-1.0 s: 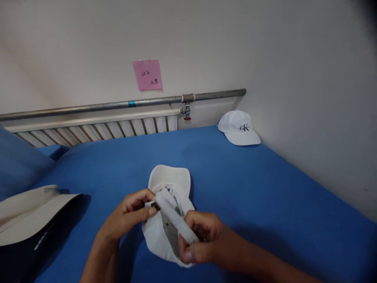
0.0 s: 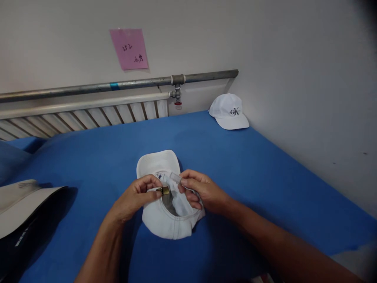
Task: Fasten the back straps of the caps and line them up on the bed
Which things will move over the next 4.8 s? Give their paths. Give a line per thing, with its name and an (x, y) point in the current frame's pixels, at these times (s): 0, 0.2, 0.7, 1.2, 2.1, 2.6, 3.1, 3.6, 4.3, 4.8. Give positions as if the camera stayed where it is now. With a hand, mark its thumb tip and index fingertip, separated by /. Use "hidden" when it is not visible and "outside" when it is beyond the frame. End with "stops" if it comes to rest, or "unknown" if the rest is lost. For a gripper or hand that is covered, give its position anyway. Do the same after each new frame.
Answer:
right hand: (180, 181)/(179, 183) (177, 184)/(174, 189) (177, 184)/(176, 187) (176, 185)/(176, 188) (173, 195)/(173, 196) (171, 194)/(173, 196) (170, 194)/(169, 193) (170, 193)/(170, 193) (169, 192)/(171, 191) (173, 196)/(171, 187)

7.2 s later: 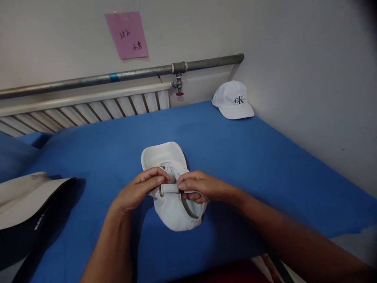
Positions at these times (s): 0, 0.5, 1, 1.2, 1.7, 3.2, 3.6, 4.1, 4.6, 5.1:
left hand: (166, 177)/(168, 180) (173, 191)/(174, 190) (174, 191)/(172, 193) (174, 190)/(171, 193) (166, 175)/(167, 184) (166, 196)/(154, 196) (166, 191)/(157, 193) (164, 188)/(164, 182) (162, 200)/(167, 199) (160, 179)/(166, 175)
right hand: (178, 187)/(178, 190) (184, 194)/(182, 189) (181, 193)/(182, 186) (181, 192)/(182, 186) (173, 197)/(178, 195) (171, 196)/(180, 203) (171, 190)/(178, 197) (164, 190)/(168, 189) (172, 196)/(172, 193) (176, 192)/(176, 193)

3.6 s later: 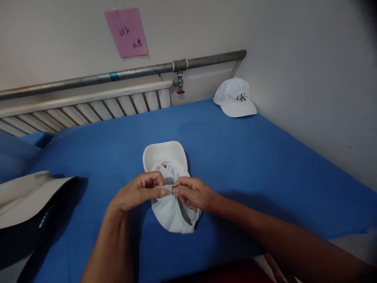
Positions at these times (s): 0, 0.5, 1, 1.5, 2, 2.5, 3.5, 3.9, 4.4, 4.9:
left hand: (167, 190)/(158, 192) (165, 187)/(165, 181) (163, 199)/(169, 198) (161, 178)/(167, 174) (168, 182)/(163, 173) (170, 183)/(165, 175) (168, 180)/(161, 174) (170, 184)/(164, 179) (171, 184)/(165, 179) (169, 179)/(167, 177)
right hand: (172, 189)/(180, 196) (166, 189)/(170, 188) (173, 195)/(173, 192) (177, 191)/(177, 192) (179, 183)/(180, 184) (180, 183)/(179, 187) (181, 181)/(175, 176) (178, 187)/(177, 182) (178, 189)/(176, 186) (180, 187)/(175, 183)

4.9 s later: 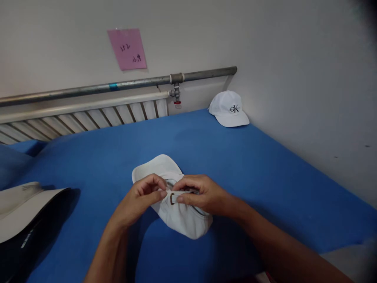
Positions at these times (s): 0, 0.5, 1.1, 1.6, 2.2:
left hand: (166, 190)/(164, 188) (170, 195)/(173, 196) (180, 203)/(177, 209) (183, 202)/(182, 208) (179, 201)/(178, 209)
right hand: (177, 198)/(172, 194) (187, 194)/(180, 191) (188, 204)/(186, 202) (187, 200)/(185, 201) (189, 199)/(189, 202)

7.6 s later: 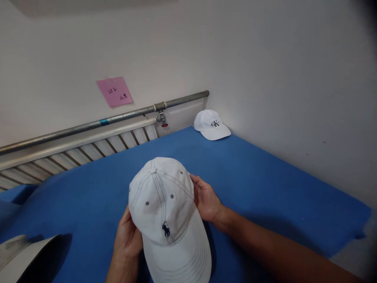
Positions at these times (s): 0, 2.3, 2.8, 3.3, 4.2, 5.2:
white baseball cap with polo player logo: (168, 219) (170, 216) (169, 214) (171, 219) (168, 226) (173, 216)
right hand: (187, 174)/(179, 178) (189, 176)/(181, 179) (189, 173)/(179, 178) (181, 184)/(170, 196) (178, 185)/(171, 195) (184, 179)/(181, 183)

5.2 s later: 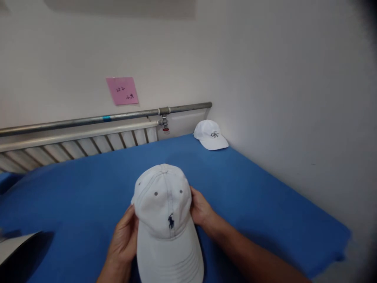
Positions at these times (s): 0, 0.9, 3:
white baseball cap with polo player logo: (167, 222) (134, 204) hidden
left hand: (141, 206)/(141, 197) (112, 201)/(111, 188) unknown
right hand: (181, 185)/(178, 188) (167, 215)/(166, 209) unknown

